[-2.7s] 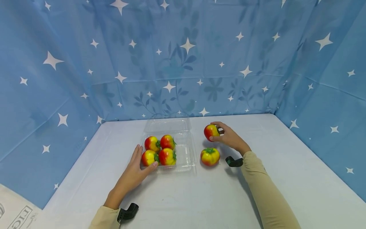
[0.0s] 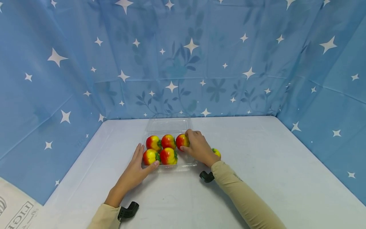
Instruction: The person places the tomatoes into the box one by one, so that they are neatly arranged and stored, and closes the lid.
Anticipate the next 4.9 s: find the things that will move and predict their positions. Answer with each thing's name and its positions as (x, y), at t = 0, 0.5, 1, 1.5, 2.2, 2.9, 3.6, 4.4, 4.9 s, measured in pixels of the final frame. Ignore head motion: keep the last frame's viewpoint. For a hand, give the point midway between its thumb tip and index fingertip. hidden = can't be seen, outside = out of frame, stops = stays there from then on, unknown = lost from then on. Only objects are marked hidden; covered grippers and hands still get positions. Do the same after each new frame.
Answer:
red and yellow tomato: (216, 154) (216, 154) (216, 154) (216, 154) (211, 159) (210, 156) (204, 141) (186, 151) (185, 156)
right hand: (186, 143) (186, 139) (190, 134) (202, 139) (209, 159) (209, 157) (204, 137) (187, 149) (185, 156)

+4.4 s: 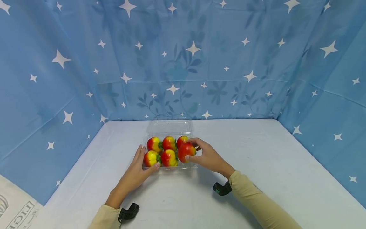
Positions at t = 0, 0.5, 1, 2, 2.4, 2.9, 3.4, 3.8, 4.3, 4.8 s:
right hand: (188, 151) (186, 157) (185, 157) (199, 132) (197, 135) (199, 132) (199, 135) (198, 134) stops

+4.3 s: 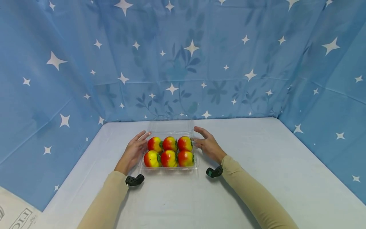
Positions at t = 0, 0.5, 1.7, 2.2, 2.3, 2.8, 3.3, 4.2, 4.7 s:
left hand: (147, 135) (148, 135) (146, 140) (145, 142) (145, 143) (141, 162) (142, 166) stops
right hand: (198, 133) (198, 133) (199, 137) (198, 138) (198, 139) (197, 138) (197, 139) (202, 160) (201, 161)

